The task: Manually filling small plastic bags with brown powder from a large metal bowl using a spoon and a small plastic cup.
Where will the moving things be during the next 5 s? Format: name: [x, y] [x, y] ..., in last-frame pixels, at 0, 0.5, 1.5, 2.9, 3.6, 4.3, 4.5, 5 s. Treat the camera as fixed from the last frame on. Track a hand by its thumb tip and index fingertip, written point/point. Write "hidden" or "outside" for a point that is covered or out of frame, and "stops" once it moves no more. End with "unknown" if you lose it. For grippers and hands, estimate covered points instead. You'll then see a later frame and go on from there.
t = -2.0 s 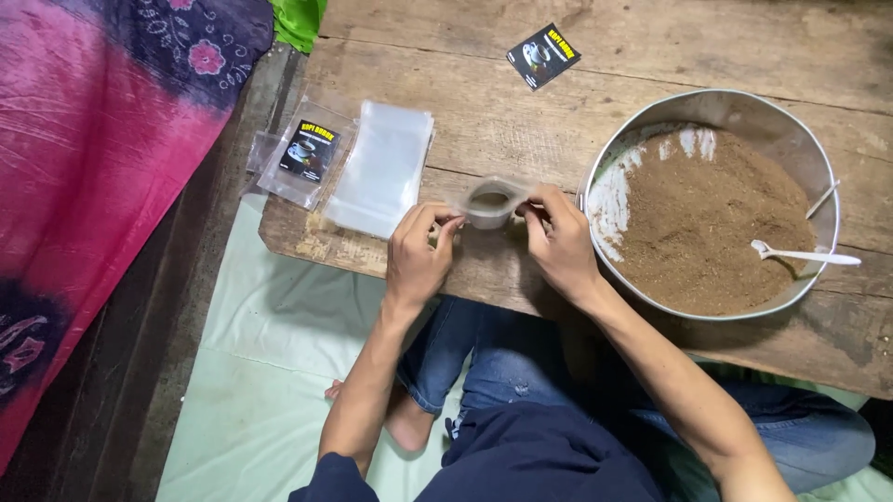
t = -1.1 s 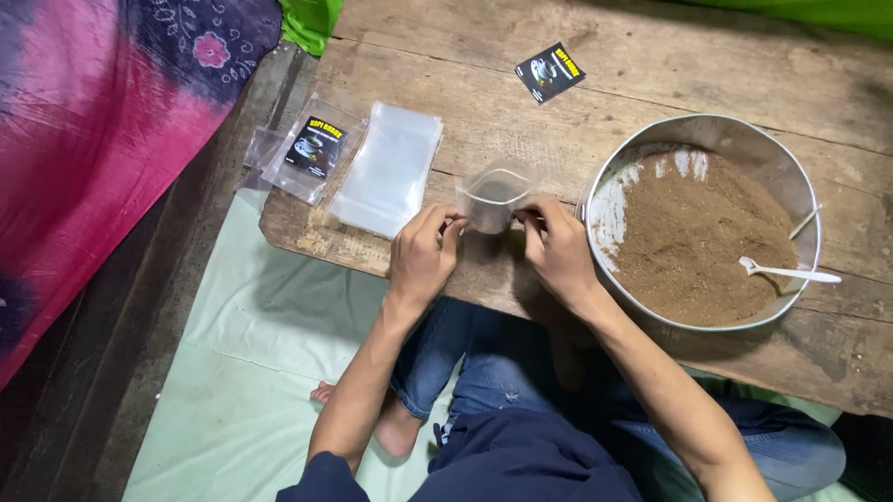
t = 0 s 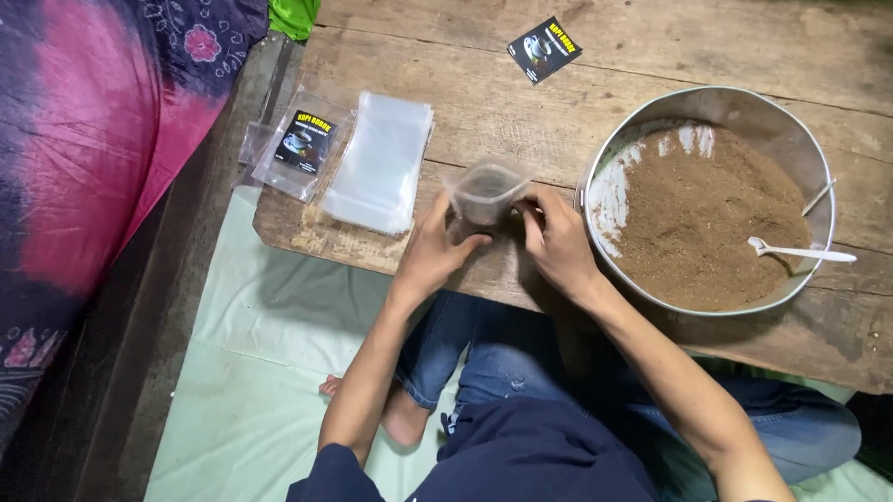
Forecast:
clear zip pouch with brown powder: [484, 195] [527, 201] [743, 172] [694, 196] [720, 218] [748, 182] [740, 222] [725, 193]
left hand: [495, 239]/[471, 182] [533, 239]/[512, 186] [725, 257]/[737, 207] [712, 236]/[728, 190] [696, 241]/[724, 170] [701, 238]/[717, 175] [686, 242]/[719, 182] [702, 265]/[720, 196]
right hand: [520, 203]/[515, 197] [529, 242]/[544, 185] [722, 252]/[736, 210] [706, 234]/[745, 183] [724, 252]/[737, 219] [714, 239]/[724, 232] [715, 232]/[719, 229] [717, 246]/[725, 216]

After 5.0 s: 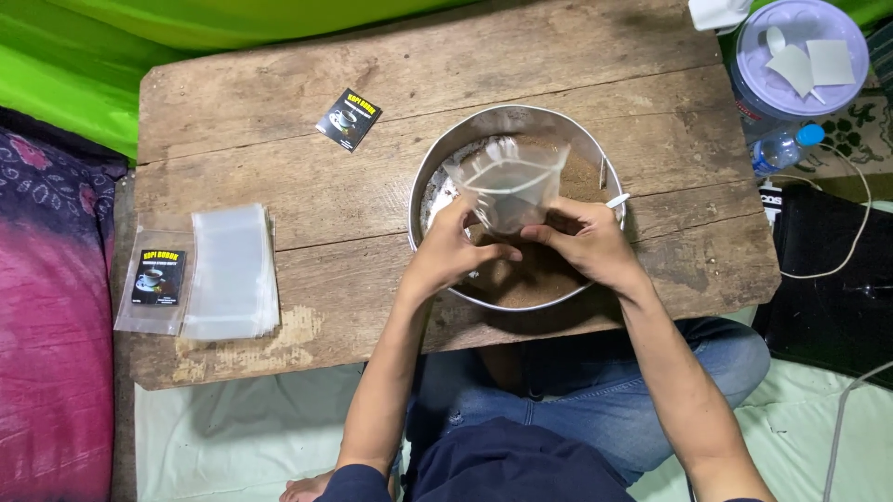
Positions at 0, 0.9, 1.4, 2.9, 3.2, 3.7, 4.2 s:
clear zip pouch with brown powder: [512, 190] [504, 196] [517, 207] [519, 198] [530, 173] [533, 192] [512, 196]
left hand: [521, 256]/[508, 193] [507, 238]/[496, 219] [499, 245]/[499, 213] [508, 238]/[503, 206] [512, 246]/[509, 217] [501, 234]/[501, 212] [511, 240]/[504, 226]
right hand: [528, 235]/[522, 208] [514, 245]/[511, 204] [500, 242]/[502, 198] [514, 243]/[510, 215] [524, 235]/[525, 221] [518, 234]/[518, 216] [510, 237]/[511, 203]

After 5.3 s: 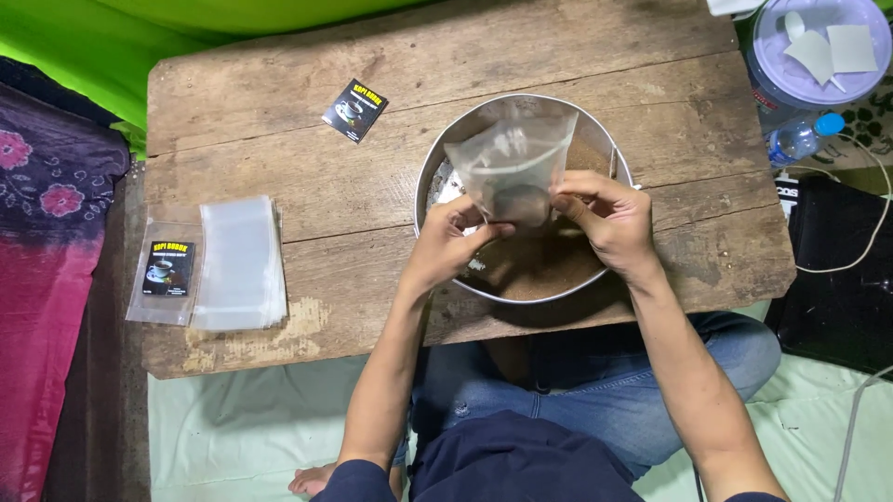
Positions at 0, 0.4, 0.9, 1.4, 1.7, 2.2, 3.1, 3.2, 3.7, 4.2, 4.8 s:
clear zip pouch with brown powder: [512, 173] [526, 184] [521, 189] [528, 164] [517, 163] [526, 197] [531, 189] [530, 188] [548, 204] [527, 184] [515, 194]
left hand: [511, 234]/[511, 212] [524, 236]/[514, 195] [512, 229]/[507, 214] [522, 239]/[509, 186] [517, 250]/[498, 175] [513, 235]/[510, 215] [505, 232]/[510, 215] [513, 237]/[511, 216] [514, 243]/[517, 224] [511, 234]/[510, 220] [519, 238]/[509, 223]
right hand: [554, 201]/[556, 191] [542, 219]/[546, 202] [529, 237]/[531, 212] [528, 241]/[535, 182] [532, 250]/[577, 137] [526, 244]/[527, 221] [536, 238]/[531, 213] [535, 235]/[528, 217] [525, 240]/[523, 219] [527, 241]/[525, 205] [535, 228]/[536, 208]

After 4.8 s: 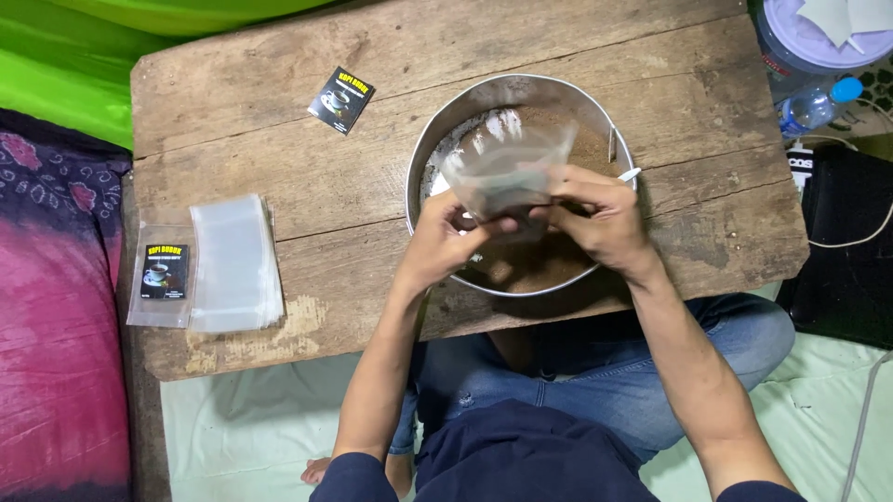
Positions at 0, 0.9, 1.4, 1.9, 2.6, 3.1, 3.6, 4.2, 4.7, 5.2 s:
clear zip pouch with brown powder: [509, 181] [491, 209] [530, 153] [516, 192] [534, 182] [518, 167] [497, 217] [512, 212] [519, 191] [521, 141]
left hand: [515, 227]/[503, 213] [504, 223]/[507, 208] [485, 192]/[480, 182] [494, 197]/[495, 194] [493, 203]/[491, 196] [513, 220]/[494, 187] [513, 224]/[511, 169] [506, 220]/[515, 189] [504, 217]/[505, 194] [512, 229]/[494, 158]
right hand: [531, 216]/[532, 194] [520, 224]/[524, 213] [551, 189]/[555, 176] [539, 205]/[548, 205] [542, 211]/[549, 203] [529, 223]/[535, 199] [527, 214]/[524, 193] [523, 234]/[531, 145] [531, 219]/[529, 183] [523, 240]/[536, 161]

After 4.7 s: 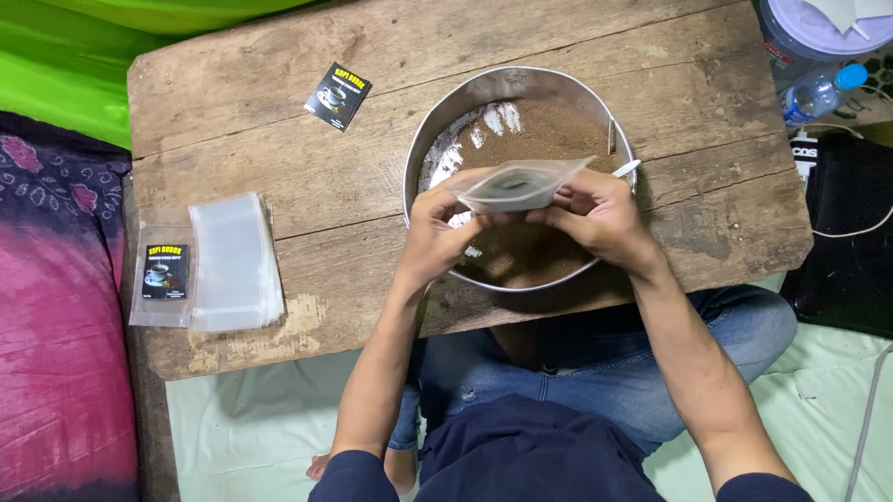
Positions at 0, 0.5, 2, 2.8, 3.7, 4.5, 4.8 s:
clear zip pouch with brown powder: [516, 187] [517, 137] [521, 204] [494, 175] [542, 179] [540, 161] [543, 158]
left hand: [501, 213]/[502, 190] [510, 225]/[490, 154] [499, 221]/[503, 200] [482, 203]/[485, 192] [497, 200]/[493, 196] [490, 192]/[487, 189] [486, 188]/[481, 184]
right hand: [529, 215]/[526, 179] [522, 237]/[534, 156] [519, 230]/[517, 173] [544, 199]/[544, 190] [540, 191]/[550, 178] [552, 176]/[556, 172] [556, 176]/[564, 172]

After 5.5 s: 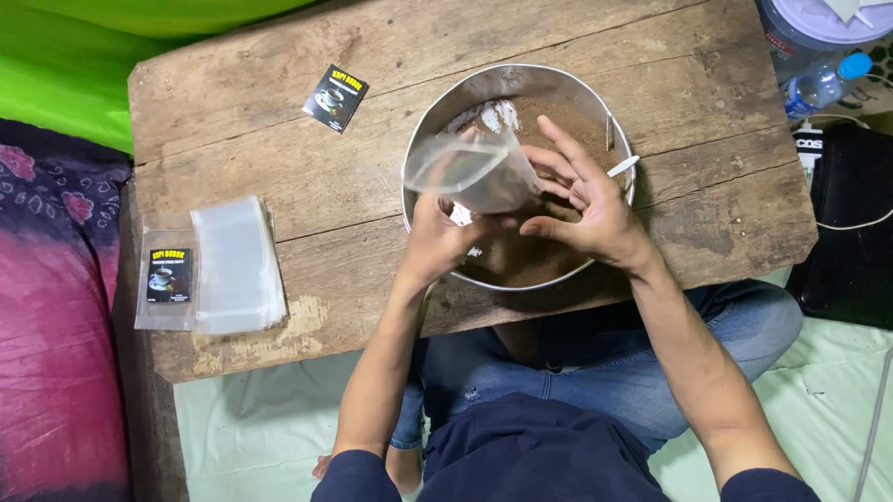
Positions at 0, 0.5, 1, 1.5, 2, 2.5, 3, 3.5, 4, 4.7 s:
clear zip pouch with brown powder: [477, 174] [519, 195] [538, 165] [497, 178] [521, 187] [511, 200] [524, 198] [516, 165] [521, 171] [513, 161]
left hand: [516, 215]/[488, 153] [496, 217]/[508, 172] [504, 213]/[494, 173] [502, 216]/[496, 187] [521, 232]/[507, 157] [514, 229]/[490, 144] [509, 219]/[503, 171] [508, 215]/[504, 195] [509, 222]/[507, 190] [501, 214]/[501, 195]
right hand: [518, 232]/[545, 117] [517, 215]/[512, 165] [519, 215]/[544, 105] [515, 224]/[527, 134] [519, 212]/[522, 188] [518, 232]/[509, 192] [523, 217]/[516, 174] [531, 209]/[524, 176] [534, 209]/[528, 178] [526, 205]/[528, 129]

